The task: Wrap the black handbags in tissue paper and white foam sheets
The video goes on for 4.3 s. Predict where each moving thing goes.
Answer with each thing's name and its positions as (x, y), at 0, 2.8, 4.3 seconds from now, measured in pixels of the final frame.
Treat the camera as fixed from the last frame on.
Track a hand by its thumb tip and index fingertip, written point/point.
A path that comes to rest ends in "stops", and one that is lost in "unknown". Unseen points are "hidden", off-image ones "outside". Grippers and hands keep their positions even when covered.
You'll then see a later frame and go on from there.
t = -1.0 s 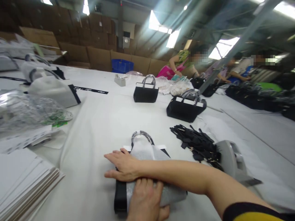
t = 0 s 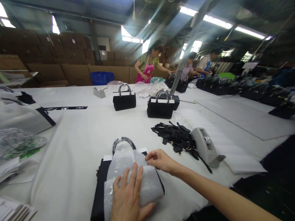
right hand: (147, 162)/(146, 160) (232, 177)/(230, 181) (139, 164)/(141, 153)

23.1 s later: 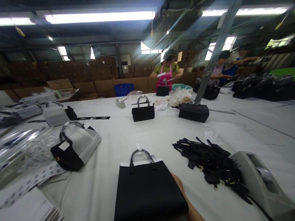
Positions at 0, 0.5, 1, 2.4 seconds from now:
black handbag: hidden (153, 189) (147, 173) (146, 182)
white foam sheet: (148, 146) (148, 146) (147, 143) (150, 154)

